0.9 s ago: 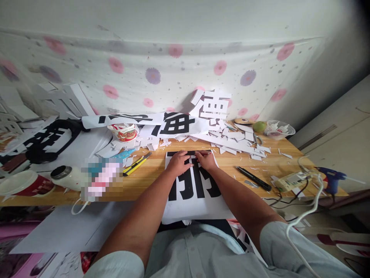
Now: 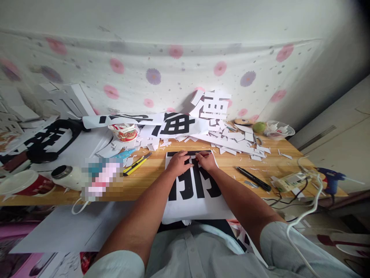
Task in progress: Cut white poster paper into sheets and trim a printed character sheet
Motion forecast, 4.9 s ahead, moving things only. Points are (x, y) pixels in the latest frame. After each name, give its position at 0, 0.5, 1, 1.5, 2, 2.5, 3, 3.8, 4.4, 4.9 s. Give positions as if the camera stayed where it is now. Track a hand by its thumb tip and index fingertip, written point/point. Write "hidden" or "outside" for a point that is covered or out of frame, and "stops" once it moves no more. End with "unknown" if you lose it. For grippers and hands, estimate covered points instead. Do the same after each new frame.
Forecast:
thin pen-like craft tool: (202, 154) (211, 154) (210, 162) (209, 162) (199, 154) (196, 154) stops
left hand: (192, 165)/(191, 158) (192, 164)/(191, 157) (191, 162)/(190, 155) (182, 163)/(183, 156) stops
right hand: (196, 153)/(196, 158) (205, 150)/(204, 155) (203, 160)/(201, 161) (203, 160)/(202, 163) (192, 150)/(191, 155) (189, 149)/(189, 156) stops

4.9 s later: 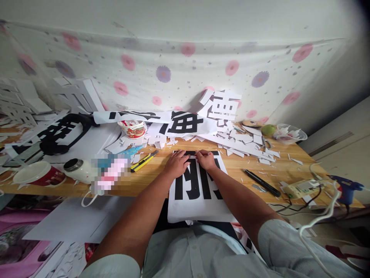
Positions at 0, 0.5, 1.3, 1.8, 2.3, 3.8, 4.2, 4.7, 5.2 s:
thin pen-like craft tool: (202, 154) (202, 154) (202, 153) (201, 154) (201, 154) (203, 154) (203, 154) (211, 153) (221, 158)
right hand: (195, 150)/(196, 156) (196, 151)/(197, 157) (196, 149)/(195, 156) (195, 150)/(195, 156) (195, 150)/(195, 156) (196, 151)/(197, 157) (196, 151)/(197, 158) (205, 147)/(202, 153) (215, 153)/(213, 159)

